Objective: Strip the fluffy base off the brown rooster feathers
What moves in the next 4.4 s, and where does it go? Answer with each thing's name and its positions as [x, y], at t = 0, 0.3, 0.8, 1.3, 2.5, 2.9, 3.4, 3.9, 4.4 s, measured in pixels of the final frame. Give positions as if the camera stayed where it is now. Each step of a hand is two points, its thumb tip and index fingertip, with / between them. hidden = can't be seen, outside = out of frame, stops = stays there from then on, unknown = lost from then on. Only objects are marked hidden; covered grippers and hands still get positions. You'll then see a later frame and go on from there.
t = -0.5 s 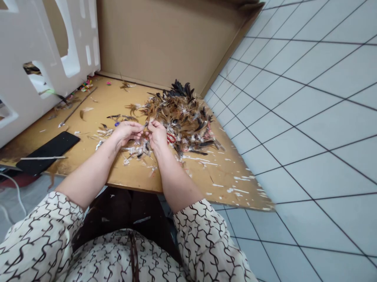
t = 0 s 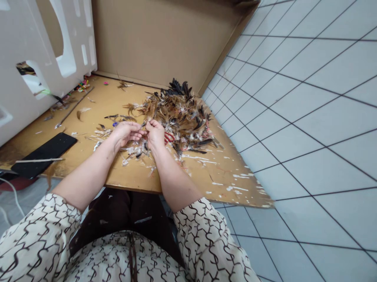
brown rooster feather: [81, 112] [81, 112] [81, 112] [81, 112] [81, 112] [89, 110] [100, 107] [131, 129] [131, 124]
brown rooster feather: [145, 123] [145, 123] [142, 123] [141, 125] [140, 124] [143, 119] [142, 118] [140, 121] [135, 126]
left hand: [141, 129]/[141, 127] [142, 129]/[141, 128] [139, 125]/[138, 125] [139, 126]/[138, 124] [137, 123]/[135, 123] [94, 115]/[89, 110] [102, 112]/[101, 111] [132, 127]/[127, 126] [135, 128]/[130, 125]
right hand: [143, 121]/[148, 124] [143, 120]/[148, 124] [139, 122]/[144, 125] [137, 123]/[141, 124] [137, 122]/[143, 124] [136, 123]/[143, 126] [136, 122]/[143, 125] [133, 124]/[140, 127] [130, 130]/[136, 132]

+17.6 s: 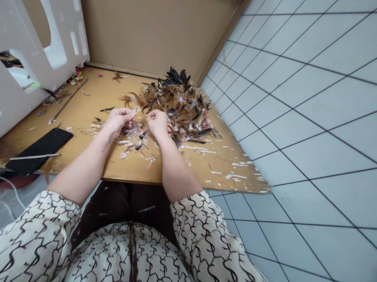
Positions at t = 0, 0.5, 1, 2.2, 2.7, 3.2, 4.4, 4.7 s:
right hand: [145, 116]/[145, 118] [138, 118]/[139, 119] [134, 112]/[140, 118] [132, 115]/[140, 119] [133, 117]/[137, 122] [134, 112]/[138, 120] [134, 114]/[137, 112] [135, 113]/[140, 114]

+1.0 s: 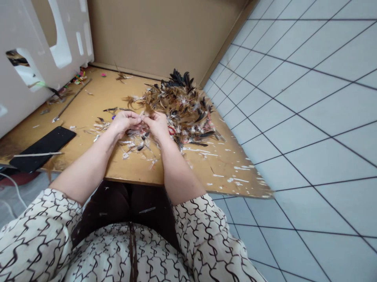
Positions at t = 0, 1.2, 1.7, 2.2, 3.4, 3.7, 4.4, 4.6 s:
left hand: [144, 121]/[140, 119] [145, 118]/[140, 115] [138, 114]/[136, 113] [140, 116]/[137, 114] [140, 116]/[142, 115] [141, 116]/[141, 114] [139, 119]/[138, 112] [142, 118]/[141, 110]

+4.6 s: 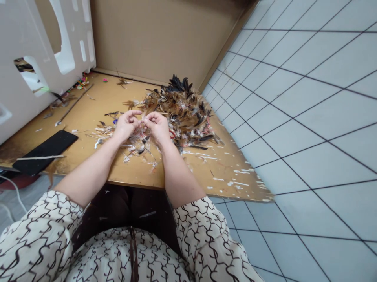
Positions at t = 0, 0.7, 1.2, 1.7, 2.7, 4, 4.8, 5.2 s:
brown rooster feather: [143, 117] [144, 116] [146, 115] [154, 112] [153, 110] [147, 111] stops
left hand: [142, 122]/[142, 115] [142, 125]/[140, 116] [144, 127]/[143, 120] stops

